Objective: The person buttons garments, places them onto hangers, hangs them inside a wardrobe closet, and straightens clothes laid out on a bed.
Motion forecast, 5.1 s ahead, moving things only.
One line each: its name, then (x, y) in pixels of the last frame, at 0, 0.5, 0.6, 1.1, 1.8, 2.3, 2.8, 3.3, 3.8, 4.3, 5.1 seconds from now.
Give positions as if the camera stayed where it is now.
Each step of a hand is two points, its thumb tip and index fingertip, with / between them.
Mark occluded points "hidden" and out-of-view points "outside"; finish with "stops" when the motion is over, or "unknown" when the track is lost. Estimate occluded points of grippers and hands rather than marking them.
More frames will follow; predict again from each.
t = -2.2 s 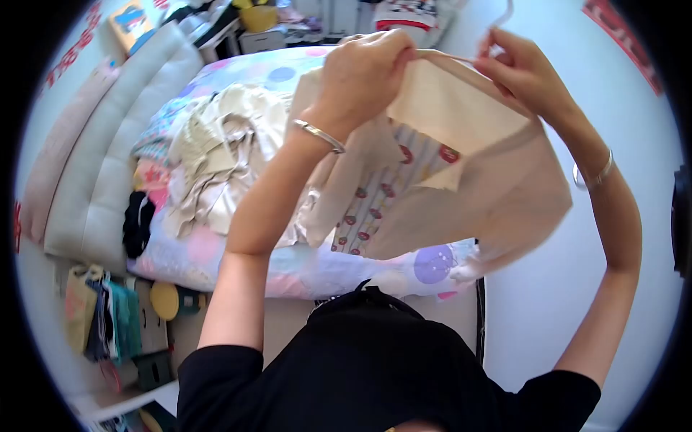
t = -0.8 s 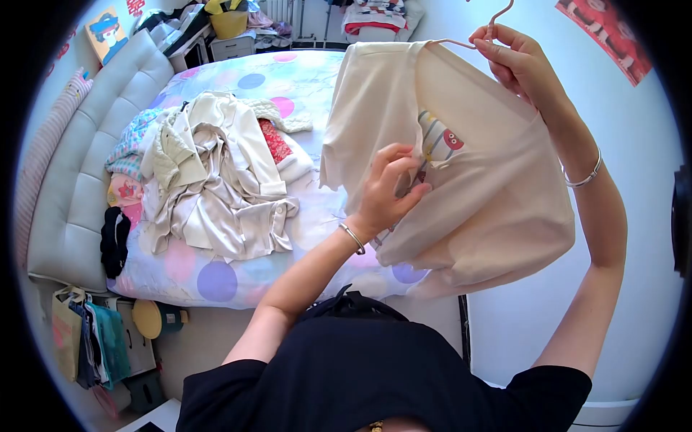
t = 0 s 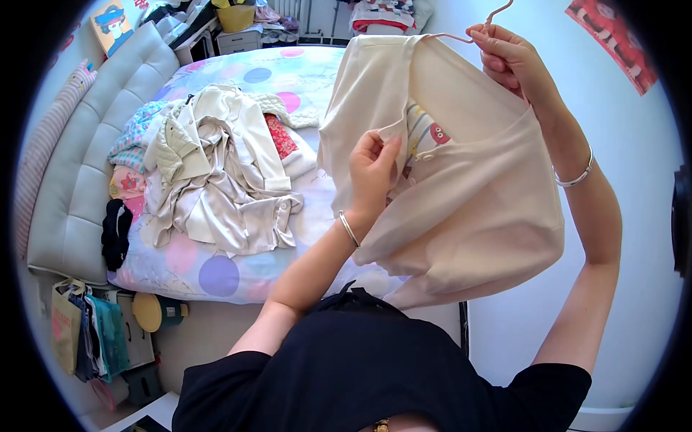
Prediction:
cream button-up cardigan: (449, 178) (442, 173) (442, 174) (435, 175) (395, 213) (391, 218) (361, 214) (362, 219) (365, 217) (366, 208) (367, 210)
pink clothes hanger: (482, 35) (467, 34) (465, 36) (462, 38) (555, 206) (529, 189) (364, 162) stops
left hand: (402, 144)/(395, 140) (390, 150)/(386, 144) (391, 150)/(386, 146) (388, 157)/(381, 154) (305, 232)/(315, 209) (279, 272)/(282, 265) (334, 254)/(331, 249) (337, 253)/(337, 252) (352, 260)/(347, 257) (340, 233)/(338, 235) (362, 187)/(363, 186)
right hand: (477, 29)/(469, 35) (459, 29)/(451, 35) (456, 29)/(449, 33) (453, 34)/(443, 38) (529, 198)/(519, 197) (498, 155)/(504, 166) (384, 232)/(385, 232) (393, 251)/(391, 251) (401, 258)/(405, 250) (420, 239)/(420, 243) (376, 184)/(374, 179)

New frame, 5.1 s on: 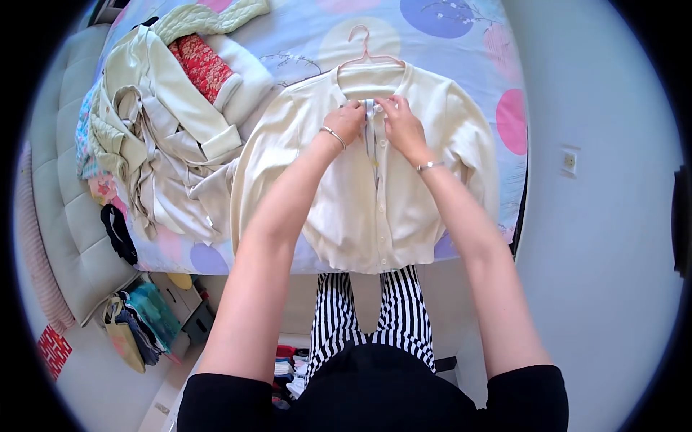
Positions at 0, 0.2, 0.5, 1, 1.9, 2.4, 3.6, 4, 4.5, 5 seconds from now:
cream button-up cardigan: (370, 173) (370, 168) (371, 164) (374, 172) (373, 156) (375, 156) (377, 169) (376, 179) stops
left hand: (361, 119)/(363, 114) (350, 124)/(353, 119) (371, 109)/(373, 111) (369, 109)/(370, 109) (369, 109)/(368, 107) (374, 111)/(366, 107) (332, 162)/(327, 148) (304, 242)/(309, 247) (382, 227)/(382, 216) (369, 212)/(367, 208)
right hand: (387, 116)/(381, 104) (382, 112)/(380, 104) (378, 106)/(379, 109) (373, 108)/(375, 113) (376, 109)/(376, 111) (375, 105)/(377, 114) (422, 157)/(425, 150) (433, 258)/(436, 258) (392, 229)/(395, 219) (383, 235)/(383, 230)

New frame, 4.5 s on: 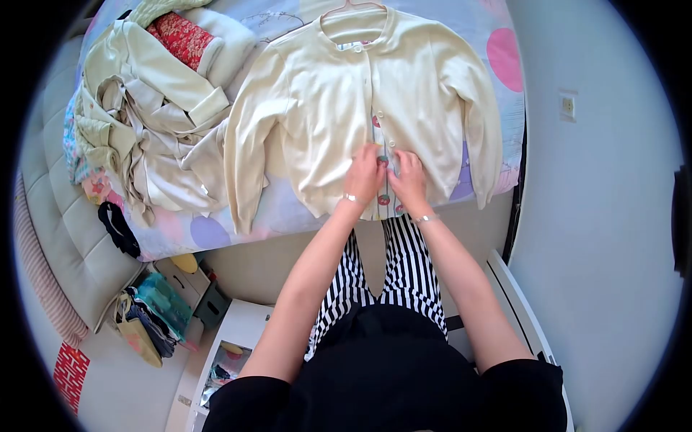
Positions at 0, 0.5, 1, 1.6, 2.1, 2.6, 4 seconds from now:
left hand: (383, 166)/(381, 154) (367, 153)/(365, 149) (372, 155)/(372, 149) (371, 150)/(373, 148) (375, 149)/(372, 147) (370, 147)/(367, 147) (372, 140)/(372, 138)
right hand: (393, 169)/(396, 158) (385, 176)/(383, 170) (382, 150)/(383, 146) (382, 150)/(383, 143) (382, 144)/(381, 141) (378, 147)/(379, 143) (381, 139)/(380, 138)

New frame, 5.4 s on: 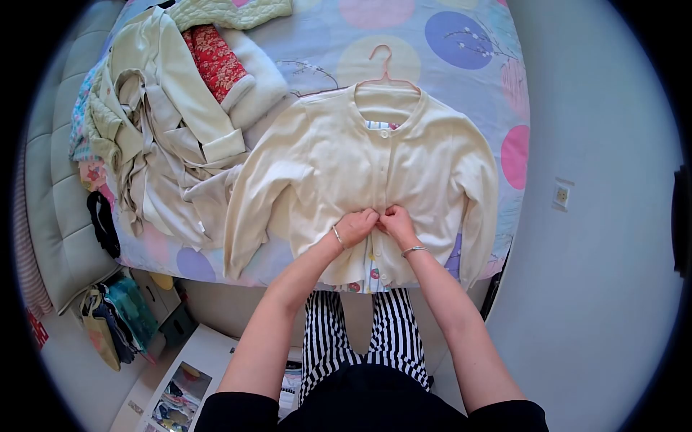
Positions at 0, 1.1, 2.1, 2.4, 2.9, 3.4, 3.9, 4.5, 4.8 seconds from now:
left hand: (371, 224)/(372, 221) (375, 224)/(375, 220) (378, 224)/(377, 218) (380, 221)/(377, 217) (380, 224)/(380, 217) (289, 266)/(283, 262) (289, 263)/(284, 254) (351, 110)/(344, 88) (352, 113)/(346, 89)
right hand: (380, 216)/(382, 217) (381, 216)/(381, 217) (384, 216)/(382, 217) (386, 215)/(384, 215) (384, 221)/(383, 218) (441, 275)/(449, 273) (450, 273)/(452, 267) (408, 98)/(417, 83) (407, 98)/(416, 85)

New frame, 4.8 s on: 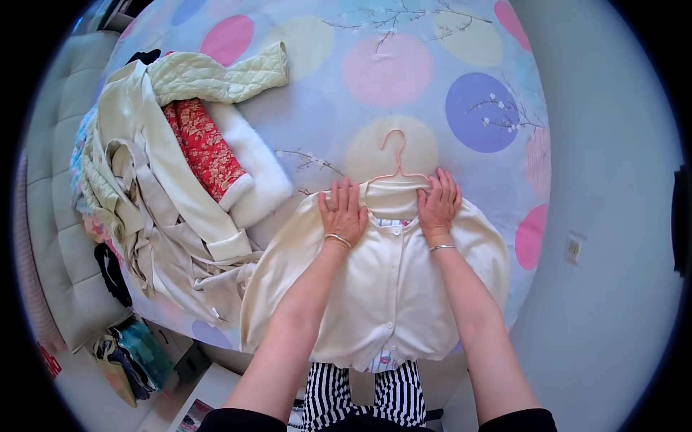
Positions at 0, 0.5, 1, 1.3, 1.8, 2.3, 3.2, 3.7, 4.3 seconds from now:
cream button-up cardigan: (386, 275) (361, 348) outside outside outside outside outside outside outside
pink clothes hanger: (399, 173) (343, 360) outside hidden hidden outside hidden hidden hidden
left hand: (361, 210)/(354, 184) (307, 332)/(304, 331) outside outside outside outside outside outside outside
right hand: (421, 191)/(432, 177) (432, 389)/(439, 392) outside unknown

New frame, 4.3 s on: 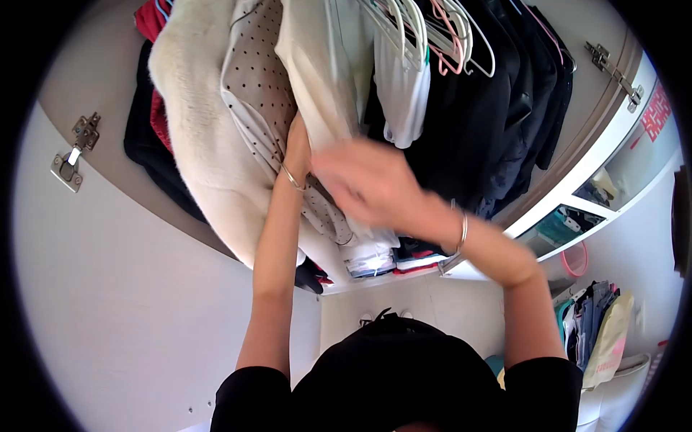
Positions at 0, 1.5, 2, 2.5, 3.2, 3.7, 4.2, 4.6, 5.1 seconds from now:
cream button-up cardigan: (330, 92) (337, 100) (316, 72) (308, 69) (276, 73) (333, 99) stops
left hand: (314, 113)/(326, 100) (321, 150)/(319, 140) (326, 106)/(328, 103) (305, 122)/(310, 114) (300, 156)/(306, 145) (347, 219)/(370, 222) (426, 283)/(447, 259) (512, 312)/(531, 302) (548, 322)/(561, 327)
right hand: (333, 179)/(322, 164) (388, 148)/(378, 141) (386, 159)/(362, 150) (329, 68)/(325, 58) (261, 47)/(266, 28) (395, 205)/(377, 191) (527, 320)/(504, 279) (552, 379)/(551, 343) (547, 401)/(557, 368)

